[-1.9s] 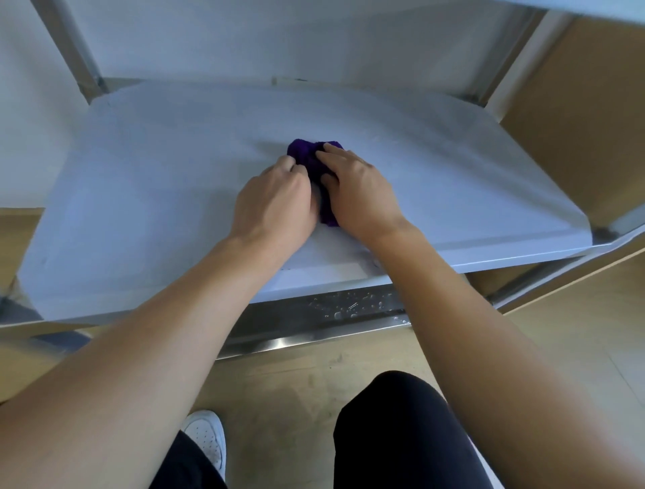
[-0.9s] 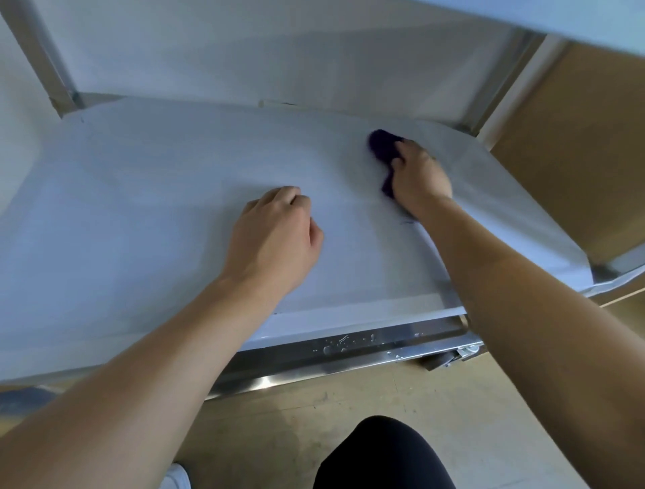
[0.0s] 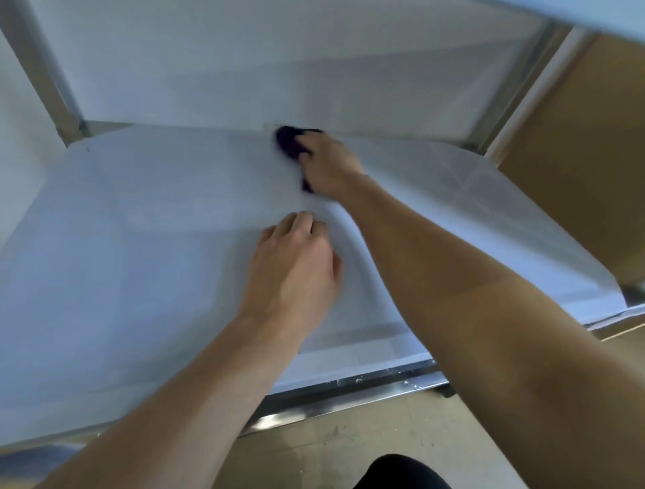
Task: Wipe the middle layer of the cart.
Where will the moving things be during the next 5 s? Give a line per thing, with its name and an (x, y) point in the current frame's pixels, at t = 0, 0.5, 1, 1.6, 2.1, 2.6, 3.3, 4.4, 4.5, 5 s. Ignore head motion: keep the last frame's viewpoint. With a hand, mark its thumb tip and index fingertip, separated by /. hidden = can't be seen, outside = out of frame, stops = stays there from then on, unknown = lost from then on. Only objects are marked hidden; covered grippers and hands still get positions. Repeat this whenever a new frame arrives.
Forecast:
purple cloth: (296, 147) (373, 154) (383, 182) (535, 205) (423, 187) (400, 174) (411, 159) (429, 151) (403, 150) (431, 152)
left hand: (317, 256)/(313, 252) (323, 254)/(316, 257) (324, 249)/(319, 246) (403, 267)/(394, 269) (404, 266)/(393, 264) (401, 265)/(394, 267) (406, 264)/(401, 266) stops
right hand: (305, 163)/(299, 139) (384, 166)/(382, 148) (393, 186)/(384, 166) (547, 215)/(541, 197) (439, 191)/(427, 170) (415, 176)/(403, 157) (425, 160)/(414, 144) (438, 162)/(429, 147) (416, 155)/(403, 140) (443, 160)/(432, 146)

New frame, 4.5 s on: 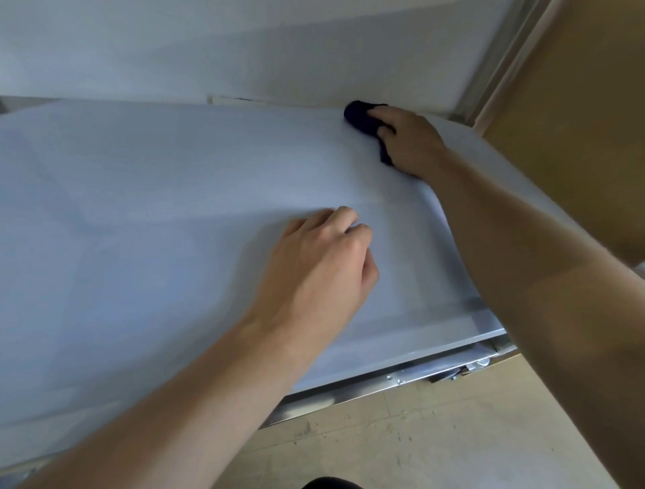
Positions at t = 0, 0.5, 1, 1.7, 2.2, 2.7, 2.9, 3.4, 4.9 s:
purple cloth: (369, 122) (401, 123) (423, 126) (452, 166) (476, 182) (473, 190) (436, 196) (517, 200) (98, 145)
left hand: (357, 251)/(355, 251) (359, 249)/(358, 253) (360, 251)/(361, 252) (364, 251)/(360, 252) (365, 249)/(359, 247) (364, 249)/(361, 245) (365, 248)/(360, 244) (363, 251)/(361, 246) outside/(4, 267)
right hand: (383, 126)/(369, 111) (413, 131)/(402, 117) (427, 138)/(427, 130) (467, 173)/(457, 149) (492, 187)/(480, 163) (488, 197)/(478, 172) (450, 208)/(436, 179) (538, 211)/(524, 183) (120, 150)/(95, 126)

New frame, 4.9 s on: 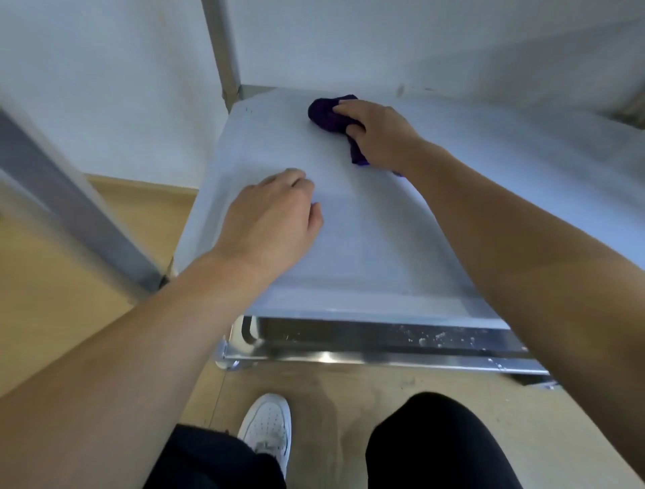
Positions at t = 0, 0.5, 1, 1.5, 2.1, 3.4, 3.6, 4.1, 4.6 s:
purple cloth: (338, 121) (379, 207) (407, 222) (400, 206) (408, 244) (444, 223) (417, 230) (410, 226) (419, 213)
left hand: (312, 201)/(300, 194) (322, 204)/(301, 216) (386, 191)/(388, 169) (409, 160)/(382, 135) (383, 191)/(372, 178) (430, 196)/(416, 165) (386, 190)/(386, 161) (375, 205)/(391, 179) (380, 194)/(409, 163)
right hand: (354, 126)/(337, 107) (397, 210)/(381, 182) (428, 194)/(426, 198) (401, 213)/(410, 189) (400, 206)/(418, 180) (474, 169)/(451, 177) (451, 179)/(466, 162) (427, 230)/(462, 181) (454, 192)/(486, 167)

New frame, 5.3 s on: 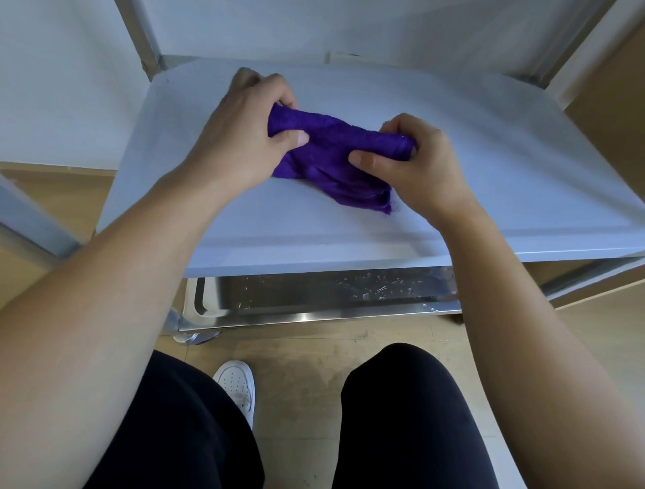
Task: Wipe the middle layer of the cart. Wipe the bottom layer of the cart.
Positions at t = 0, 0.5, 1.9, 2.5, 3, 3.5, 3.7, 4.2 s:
purple cloth: (335, 156) (327, 141) (278, 211) (278, 321) (224, 278) (235, 286) (235, 287) (226, 286)
left hand: (304, 129)/(293, 109) (303, 104)/(286, 85) (219, 327)/(218, 329) (230, 317)/(226, 313) (211, 322)/(205, 316) (209, 317)/(208, 314) (209, 318)/(208, 315) (203, 329)/(202, 324)
right hand: (350, 159)/(376, 154) (337, 149)/(366, 126) (283, 215)/(298, 191) (276, 319)/(278, 297) (215, 298)/(220, 276) (235, 281)/(255, 268) (233, 284)/(262, 273) (223, 262)/(230, 255)

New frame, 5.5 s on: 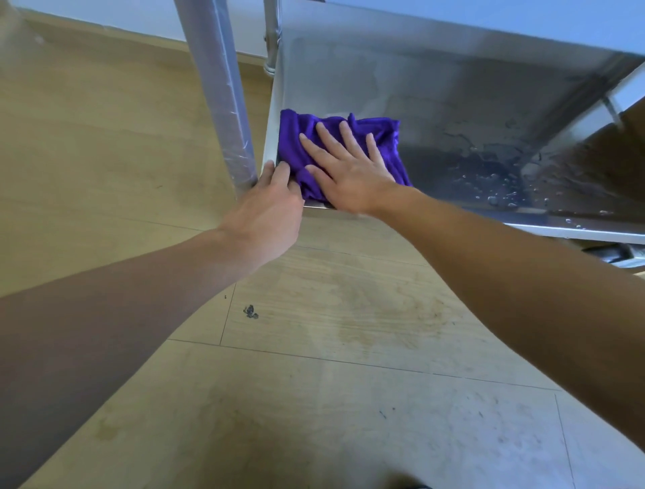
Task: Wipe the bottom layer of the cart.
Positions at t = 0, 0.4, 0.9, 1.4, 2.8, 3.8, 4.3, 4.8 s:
purple cloth: (341, 156) (386, 151) (351, 159) (419, 157) (407, 121) (415, 95) (404, 88) (421, 144)
left hand: (289, 202)/(282, 187) (285, 212)/(286, 188) (299, 208)/(298, 177) (378, 189)/(364, 164) (371, 175)/(362, 158) (373, 176)/(364, 158) (374, 179)/(367, 160) (377, 180)/(366, 166)
right hand: (310, 164)/(305, 132) (354, 151)/(353, 123) (324, 166)/(320, 133) (395, 157)/(398, 129) (371, 123)/(374, 98) (394, 92)/(403, 73) (378, 84)/(380, 64) (393, 150)/(391, 123)

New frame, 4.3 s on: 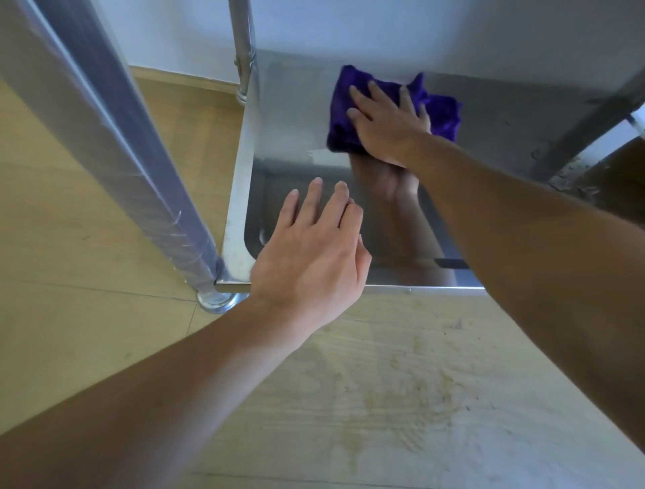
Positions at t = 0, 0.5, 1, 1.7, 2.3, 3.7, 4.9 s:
purple cloth: (388, 113) (414, 183) (435, 215) (456, 212) (537, 222) (512, 210) (638, 224)
left hand: (352, 233)/(343, 205) (356, 237)/(342, 214) (374, 253)/(358, 230) (428, 261)/(406, 222) (475, 266)/(444, 232) (518, 290)/(481, 263) (580, 270)/(552, 240)
right hand: (356, 108)/(357, 85) (378, 191)/(373, 156) (401, 230)/(393, 191) (427, 247)/(414, 195) (510, 236)/(501, 197) (495, 229)/(481, 190) (601, 232)/(600, 198)

